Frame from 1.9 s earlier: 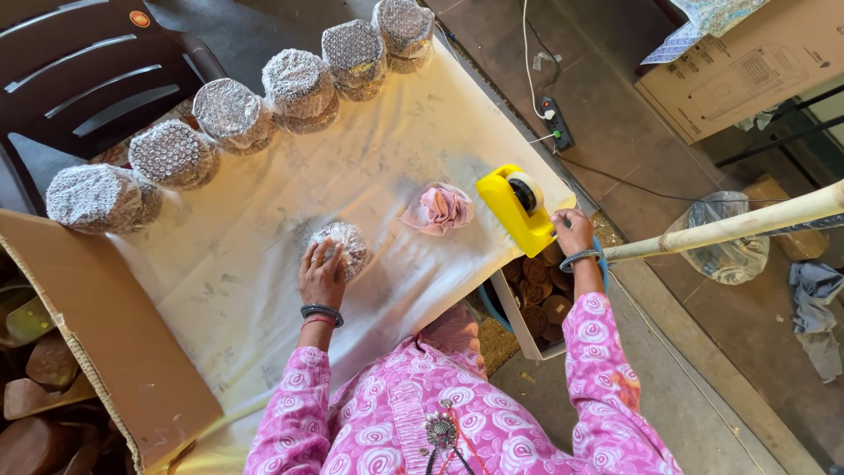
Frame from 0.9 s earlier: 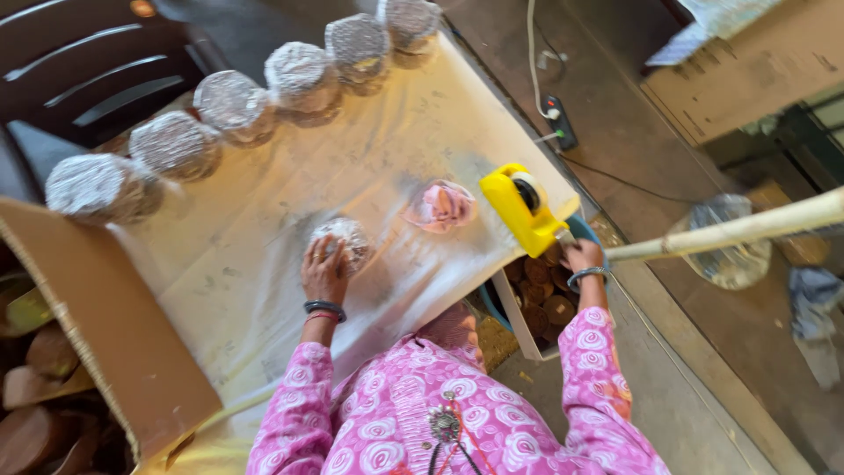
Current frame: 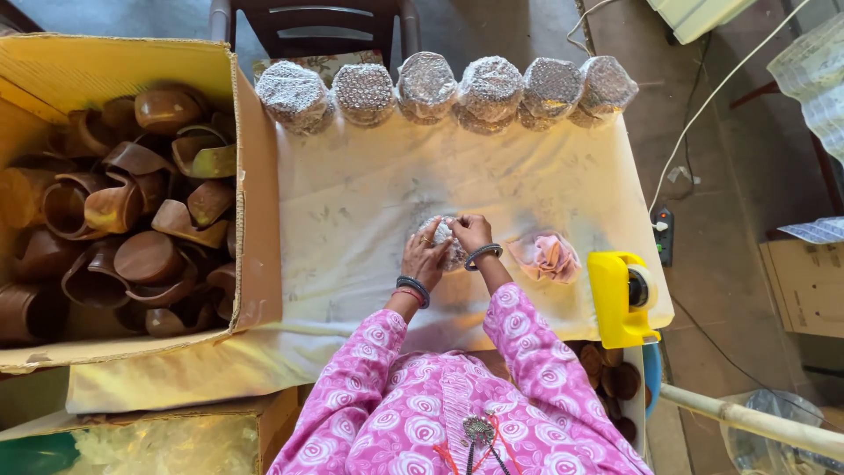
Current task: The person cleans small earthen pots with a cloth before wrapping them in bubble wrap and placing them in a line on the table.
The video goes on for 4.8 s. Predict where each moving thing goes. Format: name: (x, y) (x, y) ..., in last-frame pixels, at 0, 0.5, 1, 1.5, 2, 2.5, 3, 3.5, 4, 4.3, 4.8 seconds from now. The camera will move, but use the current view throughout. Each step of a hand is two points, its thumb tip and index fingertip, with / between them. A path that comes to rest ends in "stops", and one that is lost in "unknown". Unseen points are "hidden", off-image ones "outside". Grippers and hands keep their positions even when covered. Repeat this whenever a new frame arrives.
right hand: (447, 220)/(452, 230) (450, 229)/(454, 231) (453, 232)/(463, 229) (456, 224)/(464, 222) (457, 238)/(476, 247) (468, 257)/(478, 251) (457, 261)/(455, 244) (453, 257)/(457, 247) (454, 254)/(459, 245) (458, 249)/(463, 245) (513, 286)/(515, 282)

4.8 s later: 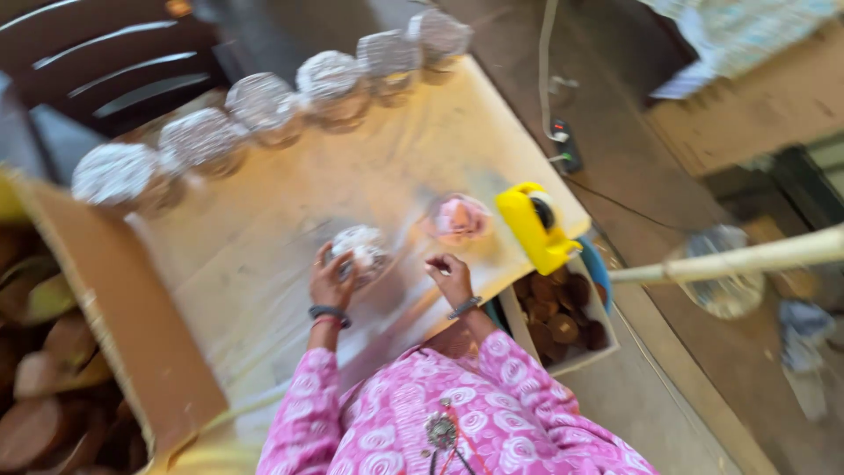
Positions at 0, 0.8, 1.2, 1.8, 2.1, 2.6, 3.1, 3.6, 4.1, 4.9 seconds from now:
right hand: (432, 263)/(433, 258) (570, 236)/(569, 237) (585, 246)/(586, 248) (576, 261)/(580, 261) (500, 290)/(504, 287) (355, 278)/(363, 272) (355, 266)/(358, 259) (355, 259)/(350, 249) (352, 252)/(346, 242) (346, 252)/(338, 234)

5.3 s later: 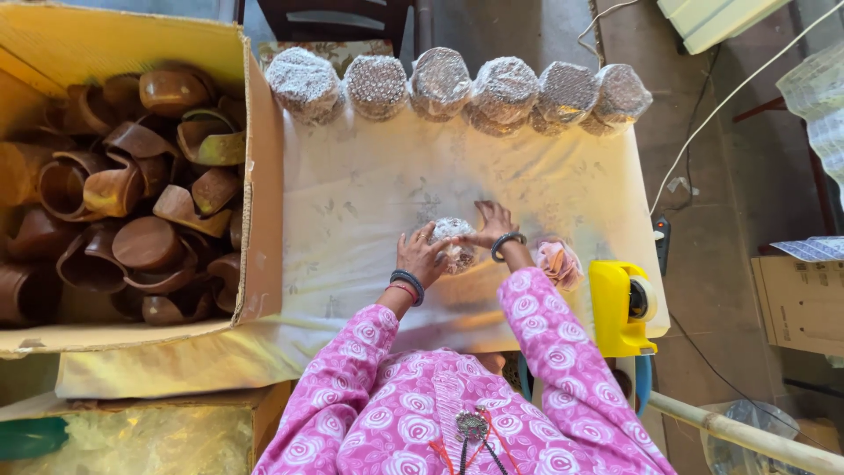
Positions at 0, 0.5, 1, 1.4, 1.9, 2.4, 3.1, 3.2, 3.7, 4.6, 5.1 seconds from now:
bubble-wrapped pot: (452, 244) (454, 241) (460, 247) (443, 248) (445, 265) (454, 283) (444, 268) (445, 267) (441, 258) (400, 100) (336, 53)
left hand: (448, 259)/(450, 239) (448, 254)/(444, 222) (437, 233)/(433, 231) (409, 225)/(435, 228) (413, 231)/(455, 227) (422, 257)/(438, 268) (432, 277)/(425, 260) (435, 279)/(426, 260) (437, 278)/(426, 252) (403, 244)/(377, 222) (405, 241)/(379, 217)
right hand: (456, 242)/(477, 200) (487, 253)/(491, 252) (471, 258)/(473, 248) (454, 280)/(468, 255) (467, 283)/(458, 274) (470, 296)/(463, 291) (464, 294)/(456, 287) (462, 292)/(456, 285) (453, 278)/(455, 272) (426, 118)/(428, 107) (360, 65)/(364, 58)

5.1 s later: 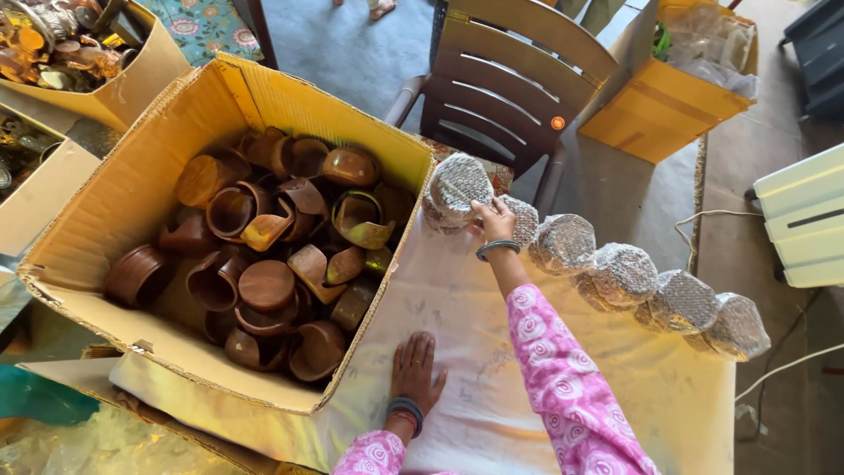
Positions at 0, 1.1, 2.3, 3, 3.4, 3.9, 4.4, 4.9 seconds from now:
pink cloth: outside outside (468, 445) (540, 411) stops
brown pot with notched rim: (315, 273) (315, 273) (315, 273) (315, 273) (307, 279) (297, 285) (290, 300) (292, 272)
left hand: (444, 371)/(431, 336) (440, 369)/(427, 338) (392, 465)/(393, 448) (278, 327)/(272, 306) (325, 307)/(317, 248) (322, 299)/(310, 260) (269, 271)/(259, 252) (221, 251)/(223, 229)
right hand: (475, 201)/(480, 194) (496, 323)/(508, 310) (456, 435)/(457, 416) (536, 401)/(553, 381) (530, 413)/(553, 398) (532, 406)/(561, 392) (530, 405)/(555, 398) (534, 411)/(556, 409)

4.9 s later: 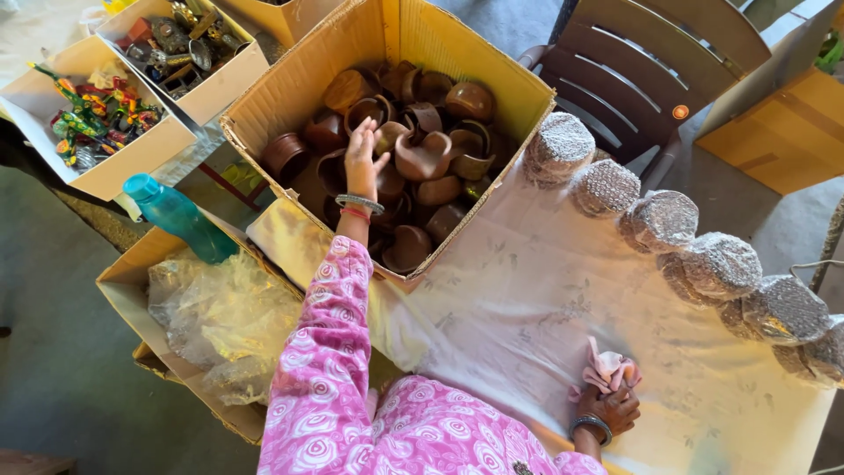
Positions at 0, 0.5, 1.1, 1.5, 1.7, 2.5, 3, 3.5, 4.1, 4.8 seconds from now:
dark brown ribbed pot: (334, 172) (334, 172) (344, 170) (345, 159) (313, 147) (306, 163) (306, 163) (302, 148) (298, 162) (298, 162)
brown pot with yellow patch: (390, 136) (390, 136) (390, 136) (390, 136) (390, 136) (390, 136) (390, 136) (390, 136) (360, 101) (346, 139)
left hand: (366, 134)/(369, 120) (394, 176)/(369, 169) (343, 160)/(331, 162) (337, 154)/(333, 157) (294, 142)/(297, 150) (397, 152)/(378, 110) (436, 176)/(430, 150) (331, 161)/(323, 148) (373, 138)/(370, 119) (385, 154)/(384, 155)

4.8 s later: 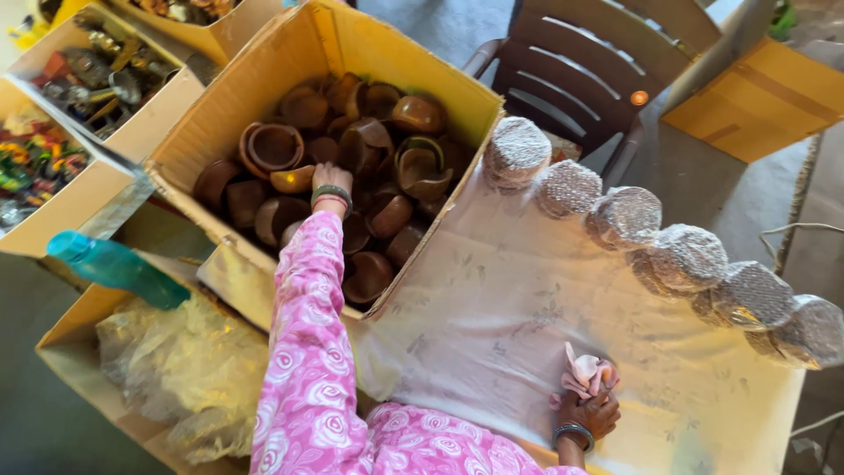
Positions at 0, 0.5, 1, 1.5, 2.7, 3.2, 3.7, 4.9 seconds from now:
brown pot with yellow patch: (293, 178) (293, 178) (293, 178) (293, 178) (258, 160) (258, 150) stops
smooth brown pot: hidden (339, 173) (346, 173) (357, 178) (368, 154) (368, 154) hidden hidden
round brown pot: hidden hidden hidden hidden (385, 211) (392, 200) (336, 152) (371, 200)
left hand: (344, 179)/(343, 180) (330, 161)/(332, 163) (318, 161)/(326, 159) (372, 204)/(367, 197) (326, 172)/(318, 150) (376, 184)/(378, 175) (310, 144)/(309, 143) (359, 182)/(357, 169)

